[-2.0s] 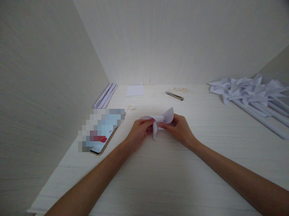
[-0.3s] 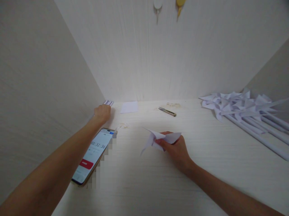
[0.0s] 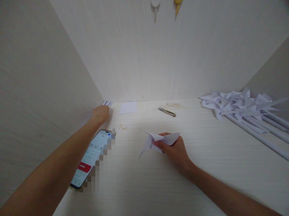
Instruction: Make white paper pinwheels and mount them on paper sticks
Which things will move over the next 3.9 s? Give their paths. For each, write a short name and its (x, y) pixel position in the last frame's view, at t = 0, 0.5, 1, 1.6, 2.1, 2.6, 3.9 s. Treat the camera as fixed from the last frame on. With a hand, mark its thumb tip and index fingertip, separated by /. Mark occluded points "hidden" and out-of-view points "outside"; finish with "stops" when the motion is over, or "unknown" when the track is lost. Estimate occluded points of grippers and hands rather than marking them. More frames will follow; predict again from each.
white paper pinwheel head: (157, 140) (160, 139) (180, 133) (170, 129) (166, 129) stops
rolled white paper stick: hidden hidden (142, 167) (145, 177) (144, 177) (144, 178) (144, 181)
right hand: (154, 142)/(154, 142) (156, 142)/(156, 140) (171, 131)/(175, 132) (166, 128)/(166, 133) (164, 130)/(165, 130) (164, 132)/(164, 130) (164, 132)/(164, 131)

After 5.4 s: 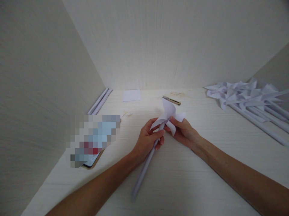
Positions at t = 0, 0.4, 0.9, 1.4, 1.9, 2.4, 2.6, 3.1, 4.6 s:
left hand: (168, 130)/(163, 121) (167, 130)/(163, 128) (167, 130)/(161, 123) (167, 131)/(162, 128) (167, 132)/(162, 130) (166, 132)/(162, 131) (166, 132)/(163, 130) (166, 132)/(163, 130) (166, 129)/(161, 128)
right hand: (169, 117)/(168, 117) (168, 117)/(168, 117) (168, 117)/(168, 119) (168, 117)/(167, 120) (168, 120)/(168, 121) (166, 123)/(168, 123) (166, 122)/(167, 123) (164, 123)/(167, 123) (167, 120)/(166, 119)

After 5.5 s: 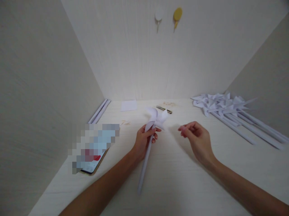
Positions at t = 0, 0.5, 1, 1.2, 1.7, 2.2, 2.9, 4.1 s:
white paper pinwheel head: (156, 119) (184, 109) (235, 105) (265, 109) (272, 127) (260, 123) (256, 121) hidden
rolled white paper stick: (147, 157) (186, 147) (239, 140) (278, 147) outside outside (278, 138) hidden
left hand: (159, 129)/(157, 129) (190, 119)/(186, 118) (191, 129)/(186, 129) (185, 131)/(181, 133) (181, 132)/(181, 134) (182, 131)/(181, 133) (182, 132)/(181, 133) (132, 110)/(131, 106)
right hand: (180, 127)/(185, 131) (184, 150)/(194, 157) (234, 146)/(248, 153) (269, 154)/outside outside outside (275, 145)/(273, 145) (154, 122)/(151, 122)

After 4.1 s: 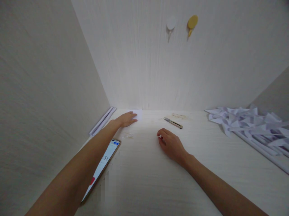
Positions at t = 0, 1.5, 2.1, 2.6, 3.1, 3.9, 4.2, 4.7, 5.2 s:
square white paper sheet: (136, 115) (137, 114) (138, 113) (138, 114) (138, 115) (137, 115) (137, 115) (139, 114) (163, 142)
left hand: (137, 120)/(136, 115) (134, 118)/(135, 119) (133, 111)/(131, 114) (134, 123)/(133, 121) (133, 122)/(134, 121) (132, 120)/(134, 121) (132, 120)/(133, 121) (134, 115)/(134, 118) (151, 133)/(146, 143)
right hand: (161, 138)/(157, 138) (161, 138)/(157, 139) (161, 138)/(157, 138) (160, 139)/(156, 139) (160, 139)/(156, 139) (160, 139)/(156, 139) (160, 139)/(156, 139) (160, 137)/(157, 139) (187, 146)/(188, 148)

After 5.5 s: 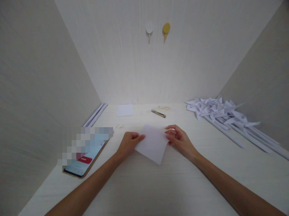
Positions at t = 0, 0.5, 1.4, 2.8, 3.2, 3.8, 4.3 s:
square white paper sheet: (153, 143) (156, 141) (155, 133) (151, 138) (155, 139) (156, 137) (157, 138)
left hand: (146, 135)/(140, 143) (142, 146)/(145, 137) (141, 139)/(139, 139) (151, 138)/(147, 132) (154, 137)/(153, 140) (157, 140)/(154, 142) (155, 145)/(152, 144)
right hand: (165, 135)/(166, 131) (166, 135)/(167, 135) (168, 139)/(167, 133) (163, 138)/(164, 133) (153, 145)/(155, 144) (156, 140)/(158, 146) (170, 130)/(168, 136)

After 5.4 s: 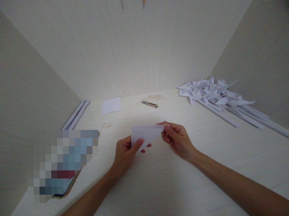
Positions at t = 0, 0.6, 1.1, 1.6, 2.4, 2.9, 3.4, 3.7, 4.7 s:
square white paper sheet: (145, 134) (145, 136) (144, 135) (144, 143) (145, 135) stops
left hand: (145, 138)/(147, 141) (144, 136)/(147, 139) (143, 135)/(146, 141) (141, 136)/(144, 143) (128, 127)/(132, 121) (125, 126)/(131, 122) (124, 125)/(130, 122) (123, 124)/(128, 122) (115, 119)/(119, 117)
right hand: (164, 125)/(156, 127) (162, 125)/(159, 131) (161, 127)/(155, 127) (156, 141)/(156, 141) (157, 132)/(160, 136) stops

